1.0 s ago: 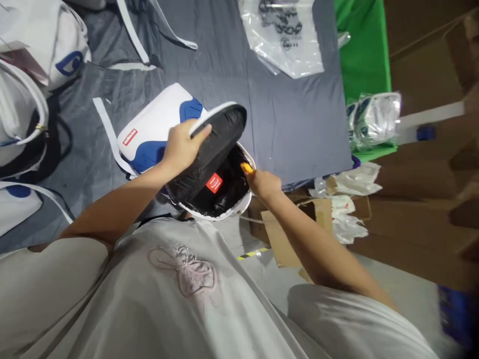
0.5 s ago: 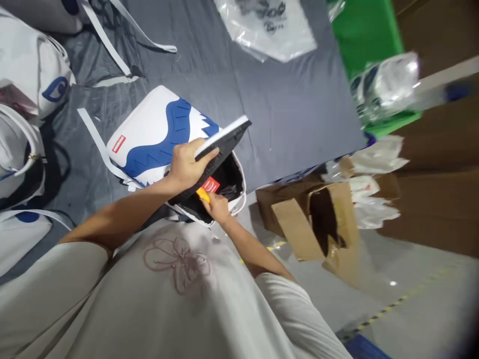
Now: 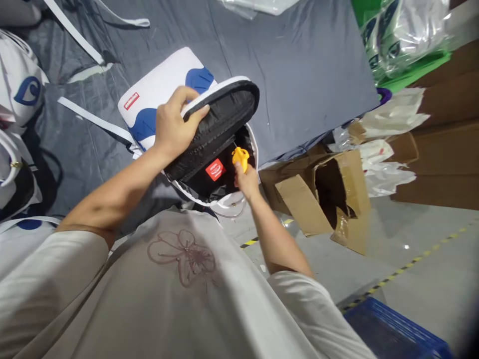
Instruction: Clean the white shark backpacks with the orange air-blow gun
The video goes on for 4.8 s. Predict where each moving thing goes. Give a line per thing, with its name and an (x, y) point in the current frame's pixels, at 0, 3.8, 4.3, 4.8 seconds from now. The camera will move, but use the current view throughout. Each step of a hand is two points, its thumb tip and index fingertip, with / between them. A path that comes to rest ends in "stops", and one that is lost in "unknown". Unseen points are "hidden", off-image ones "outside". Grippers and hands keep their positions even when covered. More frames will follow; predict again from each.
orange air-blow gun: (240, 159) hidden hidden (293, 189)
white shark backpack: (187, 125) (298, 117) stops
white shark backpack: hidden outside hidden (171, 168)
left hand: (210, 112)/(199, 110) outside outside (143, 216)/(150, 209)

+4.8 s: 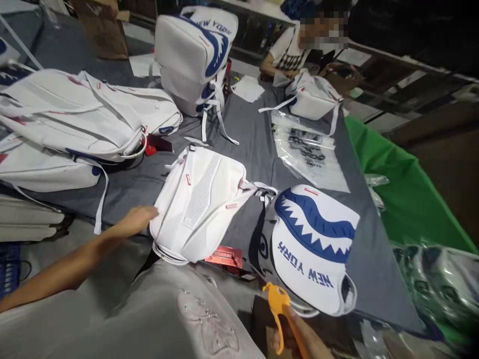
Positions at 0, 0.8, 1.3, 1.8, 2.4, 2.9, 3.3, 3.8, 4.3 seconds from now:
orange air-blow gun: (278, 300) (218, 192) (206, 212) (255, 204) (269, 216) (238, 272) (200, 252) (215, 247) (221, 268)
white shark backpack: (198, 202) (197, 200) (198, 195) (196, 196) (204, 195) (205, 195) (203, 192) stops
left hand: (155, 213)/(161, 214) (163, 204)/(169, 205) (166, 203)/(170, 200) (211, 241)/(214, 223) (214, 236)/(214, 218) (160, 211)/(163, 213) (169, 203)/(183, 208) (165, 198)/(179, 204) (156, 196)/(176, 205)
right hand: (282, 301)/(276, 323) (215, 194)/(224, 202) (210, 201)/(219, 210) (252, 205)/(265, 215) (268, 221)/(273, 230) (242, 281)/(245, 283) (201, 262)/(205, 262) (212, 253)/(216, 257) (218, 277)/(218, 280)

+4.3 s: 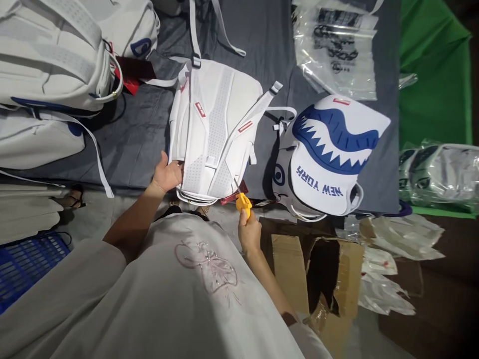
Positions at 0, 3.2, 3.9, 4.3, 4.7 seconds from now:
orange air-blow gun: (243, 204) hidden (248, 164) (243, 176) (226, 156)
white shark backpack: (215, 128) (191, 141) (183, 122) (190, 120) (202, 117)
left hand: (161, 150)/(186, 155) (196, 134)/(195, 134) (198, 111)/(195, 116) (212, 118)/(206, 122) (204, 113)/(195, 124)

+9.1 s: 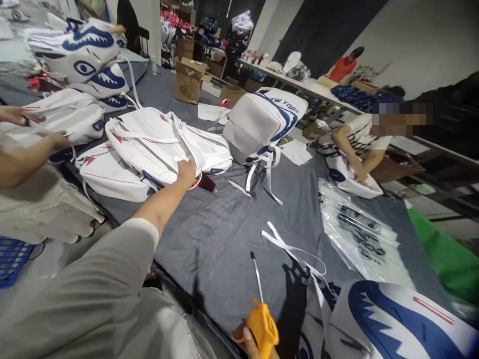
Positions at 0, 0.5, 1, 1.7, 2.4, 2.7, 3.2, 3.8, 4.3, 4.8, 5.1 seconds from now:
orange air-blow gun: hidden (260, 312) (272, 351) (236, 287) (236, 257) (225, 242) (226, 239) (230, 278) (288, 300) (302, 340) outside
white shark backpack: (153, 145) (172, 178) (224, 271) (226, 268) (223, 260) (221, 263) (220, 262) (219, 261) (222, 256) (226, 262) (227, 262)
left hand: (196, 179)/(190, 161) (192, 229)/(202, 221) (188, 328)/(197, 315) (185, 253)/(190, 256) (187, 251)/(187, 253) (187, 252)/(187, 253) (187, 252)/(188, 254) (198, 270)/(199, 247) (231, 341)/(239, 303) (220, 295)/(223, 278) (227, 323)/(229, 295)

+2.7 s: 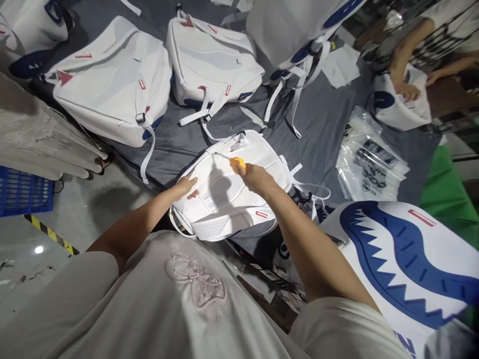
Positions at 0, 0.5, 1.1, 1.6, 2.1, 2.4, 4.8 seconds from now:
orange air-blow gun: (238, 165) (239, 162) (242, 193) (295, 209) (301, 234) (281, 246) (210, 249)
left hand: (197, 178)/(197, 180) (197, 178)/(197, 181) (208, 193)/(209, 174) (235, 238)/(245, 215) (228, 209)/(232, 197) (233, 227)/(236, 210) (201, 176)/(208, 193)
right hand: (236, 164)/(241, 173) (235, 164)/(240, 174) (244, 186)/(251, 201) (295, 209)/(296, 224) (304, 233)/(300, 240) (283, 250)/(279, 254) (207, 249)/(205, 250)

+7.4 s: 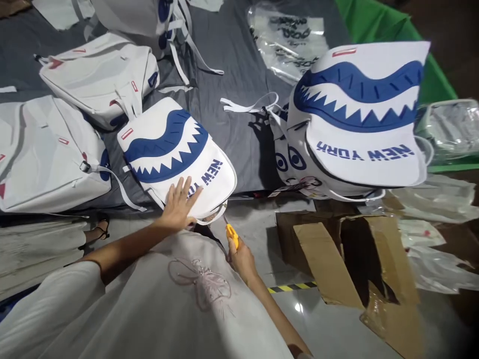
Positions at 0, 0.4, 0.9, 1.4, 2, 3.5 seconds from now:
orange air-blow gun: (232, 235) (246, 248) (228, 192) (240, 183) (253, 174) (232, 182)
white shark backpack: (178, 160) (178, 162) (200, 158) (211, 154) (197, 159) (223, 146)
left hand: (198, 221)/(198, 195) (196, 202)/(200, 190) (232, 179)/(219, 179) (228, 154)/(216, 155) (213, 143)/(204, 146) (247, 156)/(240, 150)
right hand: (231, 239)/(230, 242) (251, 253)/(243, 252) (227, 195)/(221, 196) unknown

